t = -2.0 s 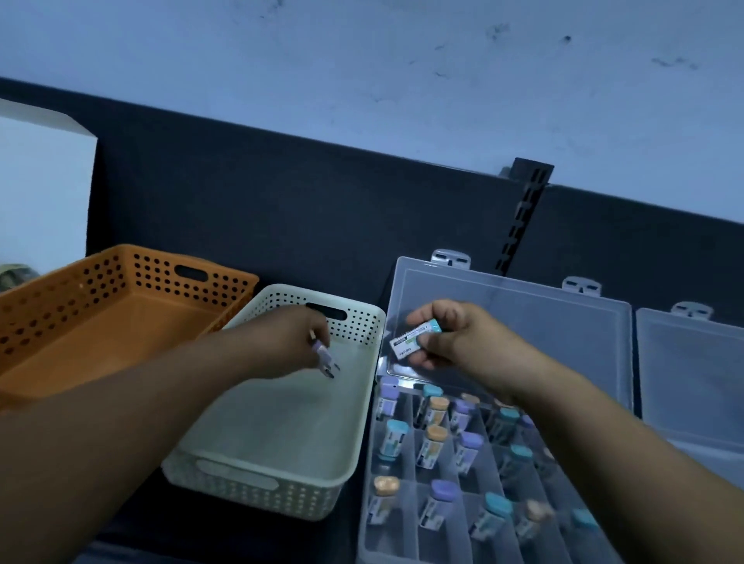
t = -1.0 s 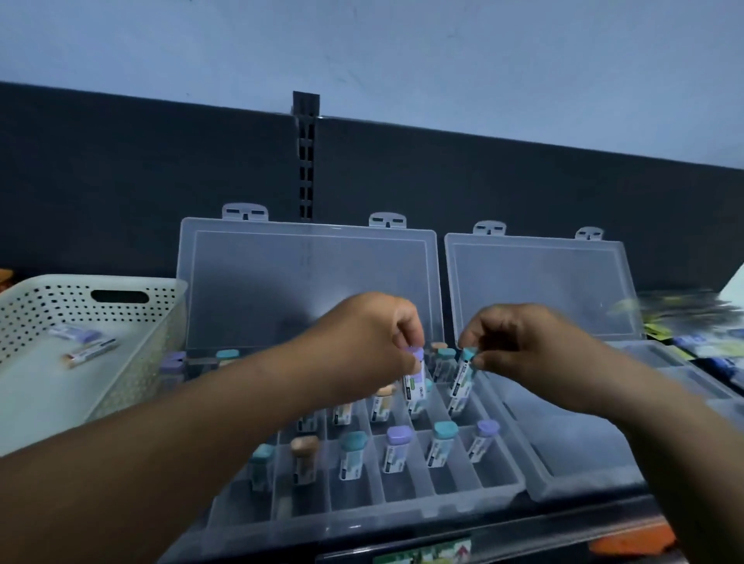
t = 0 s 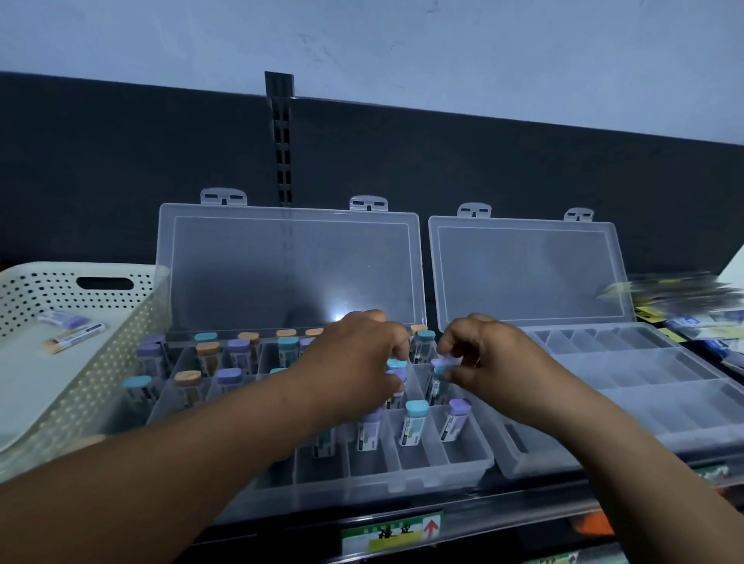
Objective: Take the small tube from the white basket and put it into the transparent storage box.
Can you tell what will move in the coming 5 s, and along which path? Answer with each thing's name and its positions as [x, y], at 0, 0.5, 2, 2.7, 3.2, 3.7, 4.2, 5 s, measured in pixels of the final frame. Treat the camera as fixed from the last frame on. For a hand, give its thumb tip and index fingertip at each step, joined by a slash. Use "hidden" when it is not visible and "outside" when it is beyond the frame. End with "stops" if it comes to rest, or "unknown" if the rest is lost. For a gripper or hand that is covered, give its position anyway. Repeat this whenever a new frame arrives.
purple-capped small tube: [63, 320] [63, 320] hidden [44, 297] [217, 275] [337, 323] [344, 344] [323, 387]
orange-capped small tube: [76, 337] [76, 337] [74, 359] [28, 346] [230, 252] [356, 287] [400, 331] [357, 386]
left hand: [408, 373]/[410, 358] [277, 326]/[267, 241] outside outside [186, 284]/[175, 276] [331, 332]/[349, 302] [341, 330]/[341, 322] [329, 373]/[339, 367]
right hand: [439, 372]/[438, 360] [290, 339]/[295, 260] [27, 371]/[42, 345] outside/[0, 288] [232, 267]/[241, 239] [369, 290]/[369, 261] [414, 326]/[406, 307] [362, 371]/[355, 374]

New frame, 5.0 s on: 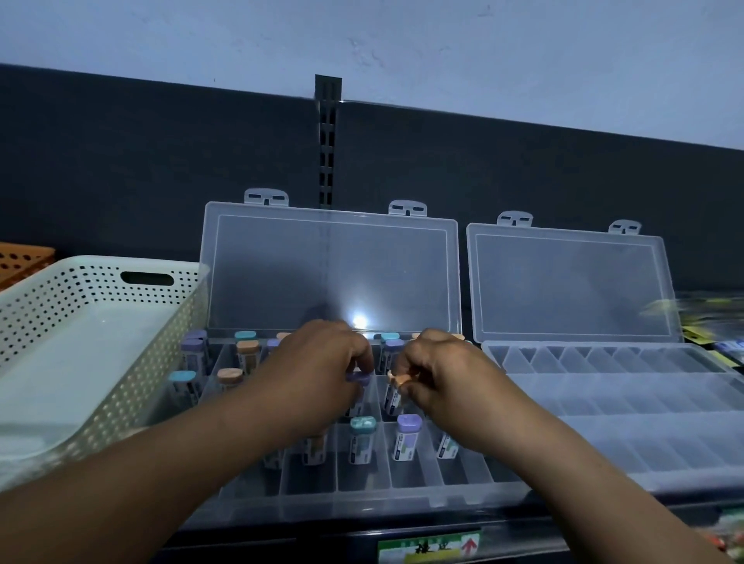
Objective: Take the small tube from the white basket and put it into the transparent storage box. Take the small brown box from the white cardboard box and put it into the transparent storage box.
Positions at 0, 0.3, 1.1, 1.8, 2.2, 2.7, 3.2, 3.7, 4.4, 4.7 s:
left hand: [368, 379]/[378, 374] [367, 381]/[376, 372] [326, 357]/[329, 284] outside outside outside outside outside outside unknown
right hand: [401, 378]/[395, 381] [402, 380]/[393, 384] [354, 365]/[340, 311] outside outside outside outside outside outside unknown

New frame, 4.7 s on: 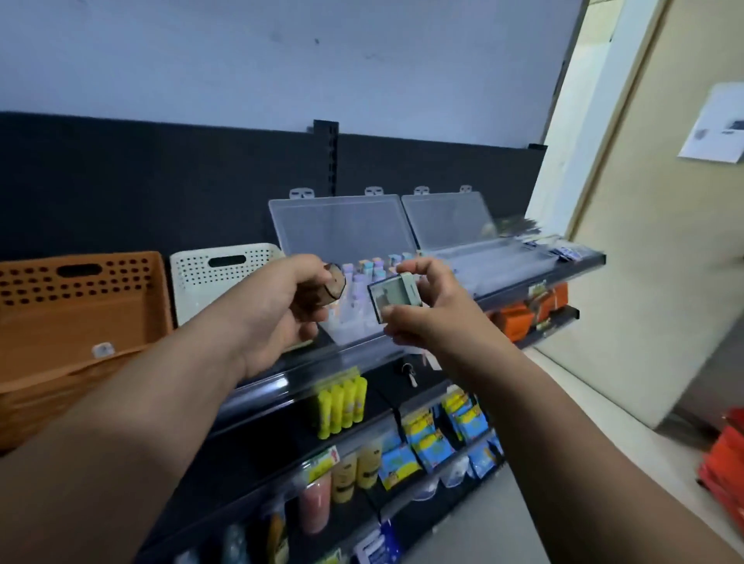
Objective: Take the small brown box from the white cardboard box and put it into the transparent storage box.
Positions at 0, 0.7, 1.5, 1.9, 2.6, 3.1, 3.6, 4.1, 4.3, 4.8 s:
small dark brown box: [328, 285] [500, 242] [457, 237] [447, 250] stops
small green-lidded box: [395, 297] [554, 254] [475, 232] [456, 250] hidden hidden hidden hidden hidden hidden
left hand: [329, 279]/[338, 275] [492, 246]/[493, 232] [461, 244]/[458, 237] [452, 256]/[447, 254] [435, 246]/[406, 209] [377, 299]/[322, 243] [232, 333]/[125, 262] outside outside outside
right hand: [383, 312]/[392, 274] [552, 260]/[552, 237] [473, 238]/[465, 225] [460, 257]/[447, 249] [430, 243]/[415, 208] [372, 289]/[344, 238] [235, 317]/[191, 251] [8, 319]/outside outside outside

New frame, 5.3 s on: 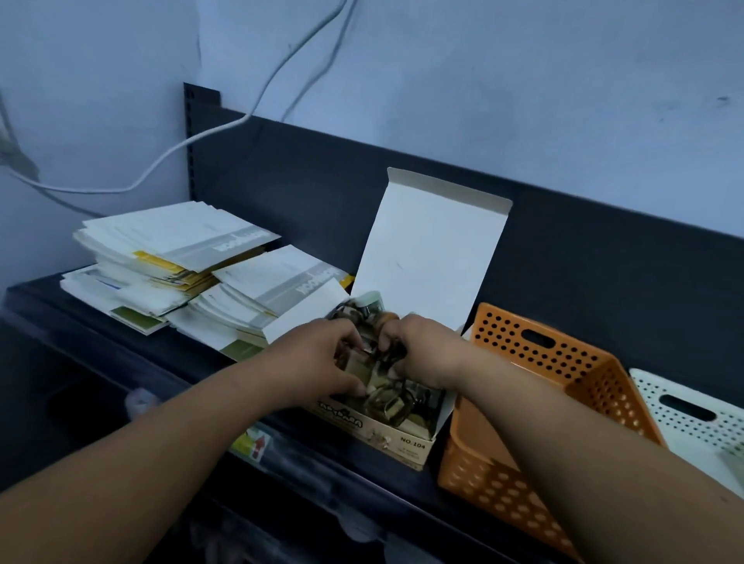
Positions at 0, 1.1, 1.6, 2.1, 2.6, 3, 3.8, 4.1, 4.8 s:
small beige-lidded box: [355, 366] outside hidden hidden outside outside outside outside hidden
small brown box: [392, 351] outside hidden hidden outside outside outside hidden hidden
left hand: [372, 389]/[367, 346] outside unknown
right hand: [391, 369]/[382, 348] outside unknown

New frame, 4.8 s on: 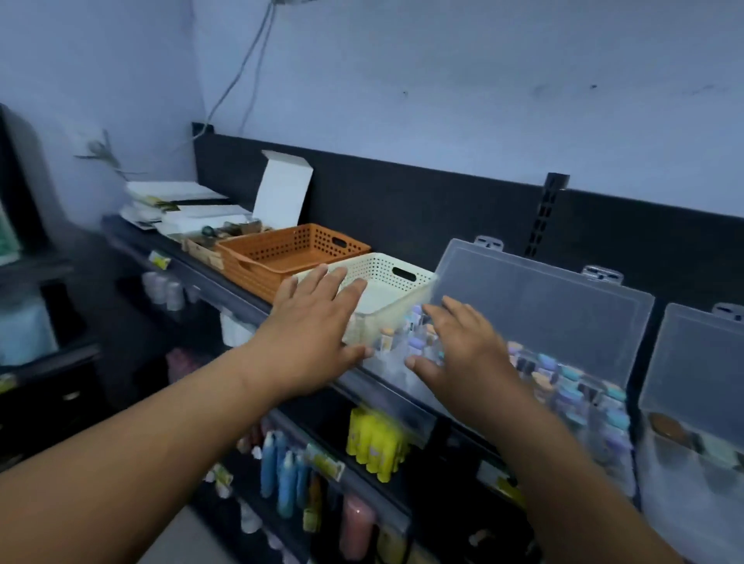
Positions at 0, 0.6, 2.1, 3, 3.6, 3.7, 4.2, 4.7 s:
small tan-lidded box: hidden hidden [207, 224] [199, 215] [226, 211] [238, 224] [307, 360] outside
small green-lidded box: hidden hidden [200, 214] [198, 209] [210, 205] [225, 219] [326, 418] outside
left hand: [378, 341]/[366, 265] [186, 291]/[176, 230] [212, 228]/[221, 223] [204, 219]/[210, 210] [233, 218]/[243, 206] [245, 231]/[259, 221] [331, 356]/[355, 344] outside
right hand: [404, 352]/[422, 297] [225, 289]/[248, 245] [232, 237]/[232, 228] [232, 233]/[230, 221] [246, 229]/[257, 210] [258, 246]/[268, 226] [351, 413]/[371, 388] outside

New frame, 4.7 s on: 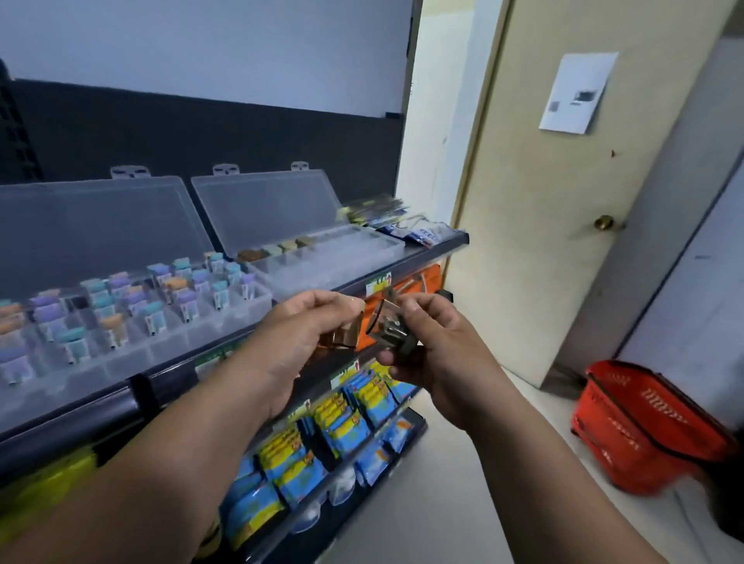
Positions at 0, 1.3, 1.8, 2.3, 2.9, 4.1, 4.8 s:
small tan-lidded box: [342, 330] [325, 212] [323, 229] [324, 234] [324, 234] hidden hidden
small green-lidded box: [393, 324] [355, 203] [346, 216] [353, 216] [365, 215] hidden hidden
left hand: [362, 302]/[362, 304] [329, 221]/[322, 211] [328, 235]/[317, 228] [323, 225]/[299, 207] [232, 273]/[162, 218] unknown
right hand: [400, 301]/[393, 305] [342, 221]/[334, 208] [333, 238]/[320, 227] [327, 224]/[317, 214] [243, 270]/[208, 223] unknown

